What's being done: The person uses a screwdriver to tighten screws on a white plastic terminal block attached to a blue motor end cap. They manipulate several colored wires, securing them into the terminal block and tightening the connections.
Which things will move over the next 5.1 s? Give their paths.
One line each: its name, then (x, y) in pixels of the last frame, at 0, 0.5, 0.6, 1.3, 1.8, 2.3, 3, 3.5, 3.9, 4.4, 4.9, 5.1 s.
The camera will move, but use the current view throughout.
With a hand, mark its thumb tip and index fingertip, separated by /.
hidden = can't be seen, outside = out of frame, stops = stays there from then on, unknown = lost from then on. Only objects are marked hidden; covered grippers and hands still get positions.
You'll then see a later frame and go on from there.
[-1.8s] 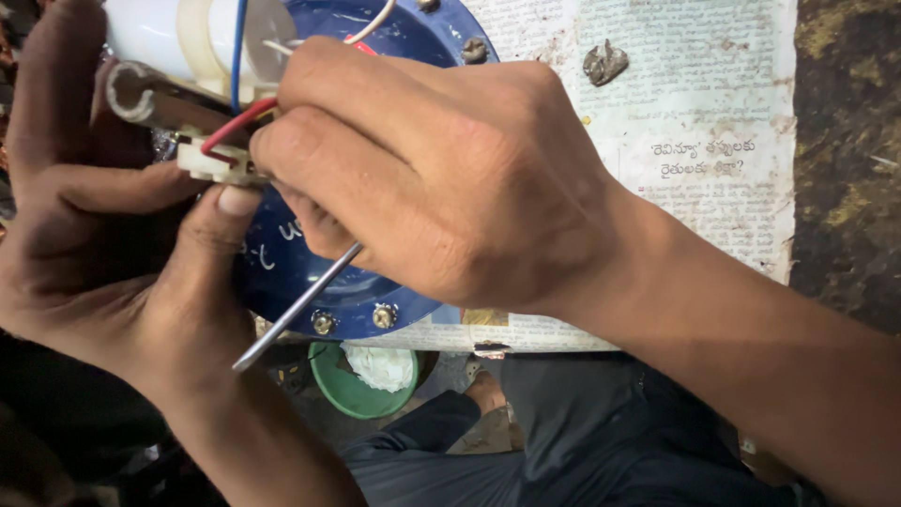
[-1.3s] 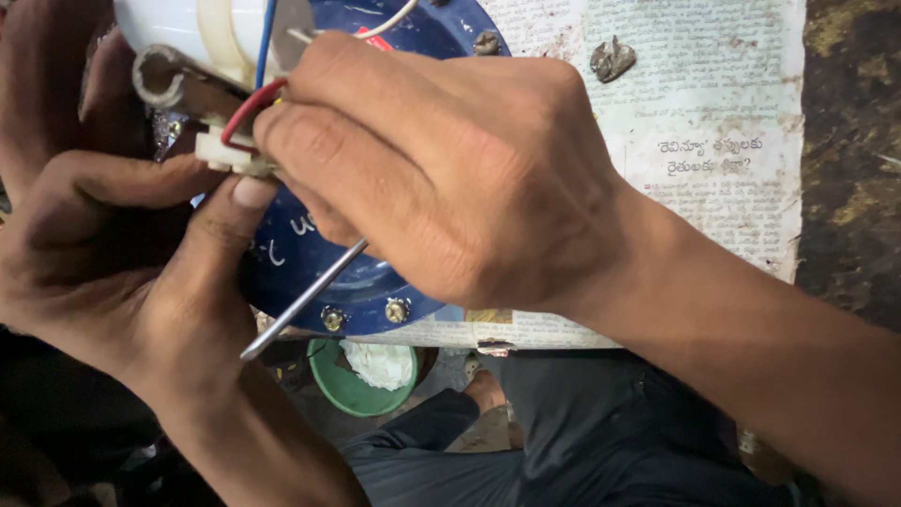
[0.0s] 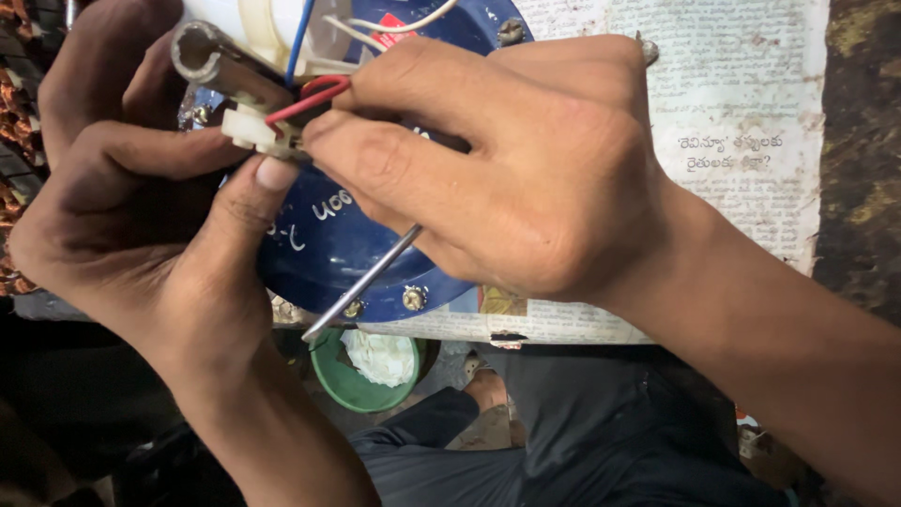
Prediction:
green-handled screwdriver: (417, 231) (403, 226) (400, 220) (470, 211) (622, 36) (485, 187) (489, 193) (474, 149) (462, 164) (569, 76) outside outside
blue fan motor with white terminal block: (373, 162) (379, 160) (379, 161) (391, 143) (402, 130) (407, 112) (412, 105) (409, 101) (407, 103) (401, 107) (387, 102) (392, 95)
bunch of colored wires: (318, 93) (313, 65) (313, 56) (313, 53) (286, 20) (286, 20) (286, 20) (286, 20) (286, 20) (286, 20) (286, 15) (305, 7)
left hand: (279, 153)/(251, 159) (296, 148)/(250, 153) (304, 141)/(250, 151) (306, 151)/(216, 116) (337, 171)/(219, 44) (346, 166)/(199, 46) (350, 155)/(208, 47) (340, 137)/(185, 27) (339, 133)/(196, 23) (317, 137)/(203, 31) (310, 139)/(188, 29) (313, 140)/(188, 24)
right hand: (394, 150)/(348, 120) (379, 129)/(350, 100) (389, 130)/(338, 86) (383, 131)/(334, 77) (528, 144)/(515, 86) (467, 182)/(410, 121) (481, 184)/(443, 143) (453, 124)/(467, 109) (426, 172)/(449, 131) (434, 146)/(470, 55) (297, 42)/outside (360, 21)/outside

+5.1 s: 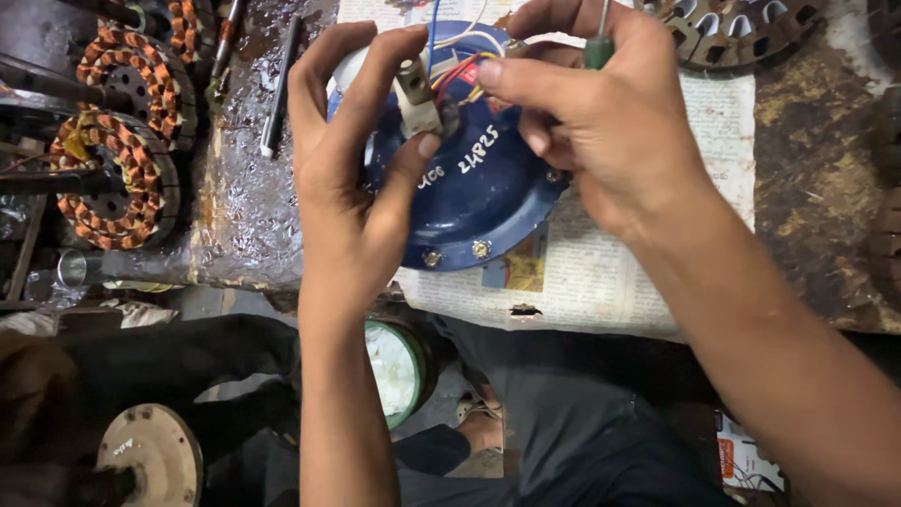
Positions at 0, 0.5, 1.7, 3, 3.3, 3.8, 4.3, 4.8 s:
green-handled screwdriver: (600, 38) (593, 50) (634, 86) (622, 72) (633, 8) (605, 59) outside (663, 30)
bunch of colored wires: (462, 68) (509, 76) (513, 36) (517, 41) (495, 48) (488, 28) (488, 26) (518, 67)
left hand: (432, 146)/(412, 64) (463, 138)/(496, 30) (509, 52)/(498, 33) (495, 59)/(487, 22) (487, 64)/(483, 40) (464, 46)/(447, 22) (459, 45)/(445, 31) (491, 79)/(481, 70)
right hand: (491, 79)/(515, 44) (522, 100)/outside (543, 38)/(543, 29) (537, 34)/(556, 41) (571, 16)/(547, 77) (511, 29)/(524, 17) (533, 28)/(526, 22) (549, 69)/(551, 58)

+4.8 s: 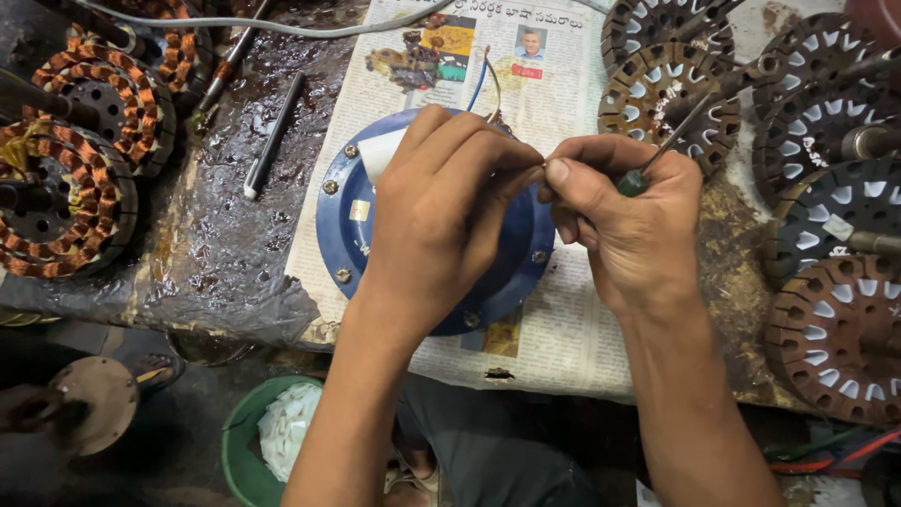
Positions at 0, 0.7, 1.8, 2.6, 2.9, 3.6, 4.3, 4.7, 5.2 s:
green-handled screwdriver: (650, 162) (647, 168) (615, 151) (634, 247) (626, 241) (567, 267) (565, 263) (559, 265) (540, 290)
blue fan motor with white terminal block: (435, 223) (435, 223) (452, 222) (447, 234) (449, 235) (448, 237) (446, 236) (445, 236) (454, 237)
bunch of colored wires: (543, 165) (545, 160) (479, 162) (483, 217) (490, 218) (478, 214) (467, 215) (461, 210) (454, 207)
left hand: (523, 170)/(522, 163) (525, 166)/(524, 154) (425, 182)/(446, 153) (423, 206)/(425, 172) (462, 213)/(438, 188) (420, 199)/(420, 213) (413, 208)/(417, 213) (414, 207)/(417, 218) (427, 227)/(420, 212)
right hand: (560, 170)/(559, 161) (559, 162)/(553, 159) (521, 141)/(527, 126) (518, 241)/(528, 226) (504, 239)/(522, 236) (501, 239)/(512, 227) (503, 243)/(506, 223) (503, 245)/(509, 220) (503, 246)/(511, 216)

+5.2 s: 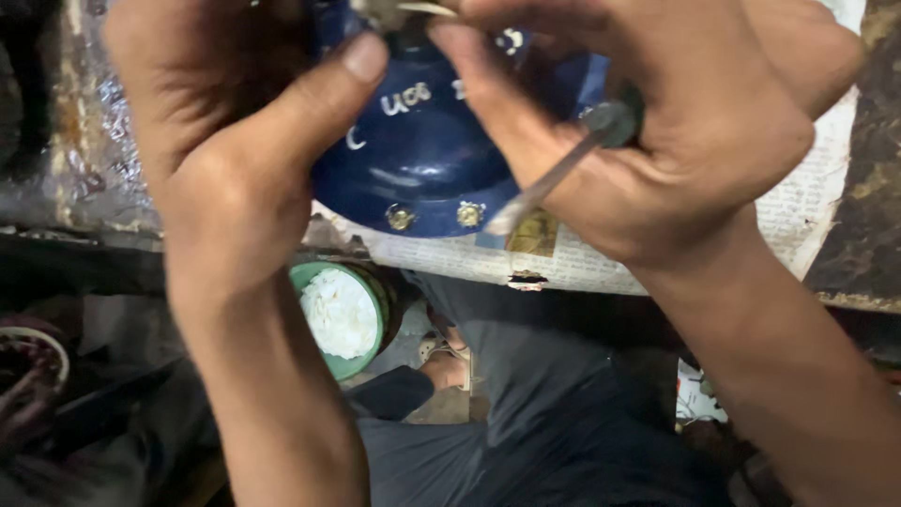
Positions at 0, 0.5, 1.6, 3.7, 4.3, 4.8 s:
green-handled screwdriver: (584, 148) (533, 159) (643, 36) hidden (564, 149) (550, 128)
blue fan motor with white terminal block: (439, 68) (444, 65) (446, 66) (434, 58) (453, 55) (452, 51)
bunch of colored wires: (429, 8) outside (409, 1) outside stops
left hand: (362, 49)/(338, 15) (339, 53)/outside (366, 36)/outside (387, 65)/outside (405, 74)/outside (405, 75)/outside
right hand: (516, 72)/(523, 1) (510, 66)/(523, 2) (471, 36)/(491, 4) unknown

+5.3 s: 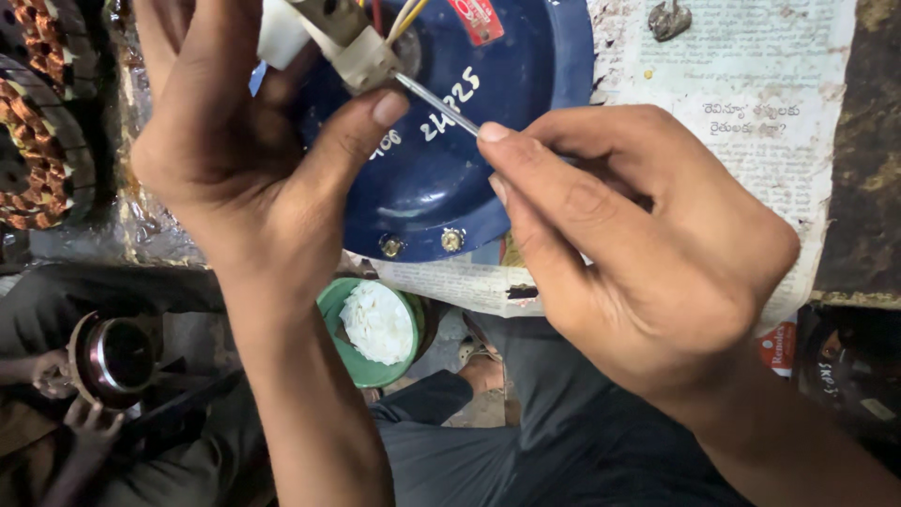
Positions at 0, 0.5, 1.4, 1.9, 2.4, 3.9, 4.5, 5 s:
green-handled screwdriver: (518, 158) (519, 120) (544, 124) (540, 111) (534, 109) (522, 103) (519, 108) (549, 122)
blue fan motor with white terminal block: (425, 89) (418, 73) (406, 81) (406, 80) (399, 86) (351, 102) (341, 112) (335, 103)
left hand: (392, 111)/outside (385, 103)/(280, 8) (384, 115)/(261, 16) (387, 116)/(268, 17) (377, 112)/(259, 17) (379, 97)/outside (385, 100)/outside (383, 81)/outside
right hand: (506, 164)/(501, 130) (488, 132)/(489, 81) (511, 120)/(551, 84) (522, 128)/(554, 87) (525, 119)/(531, 86) (499, 114)/(481, 92) (504, 115)/(505, 93) (545, 66)/(504, 140)

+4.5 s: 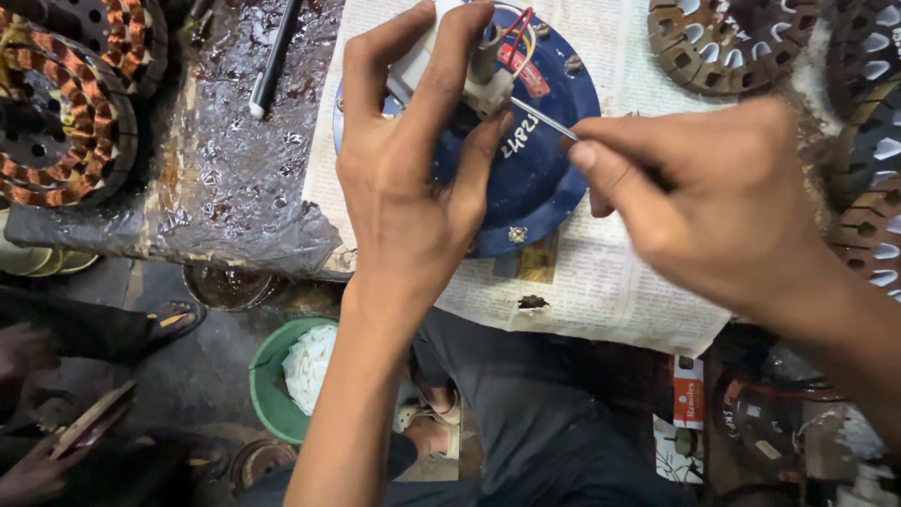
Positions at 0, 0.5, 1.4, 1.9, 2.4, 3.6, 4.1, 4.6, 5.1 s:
green-handled screwdriver: (591, 145) (599, 160) outside hidden hidden hidden hidden (601, 111) (585, 100)
blue fan motor with white terminal block: (472, 127) (473, 119) (499, 134) (512, 133) (507, 126) (537, 128) (519, 142) (517, 137) (516, 133)
bunch of colored wires: (517, 42) (517, 42) (517, 42) (515, 63) (513, 81) (515, 99) (531, 88) (538, 81) (538, 76)
left hand: (488, 128)/(472, 39) (495, 114)/(476, 22) (473, 143)/(482, 35) (469, 129)/(472, 36) (470, 137)/(477, 42) (509, 155)/(467, 48) (515, 129)/(480, 54) (499, 131)/(482, 70) (491, 124)/(479, 71)
right hand: (585, 146)/(578, 136) (603, 124)/(564, 170) outside unknown

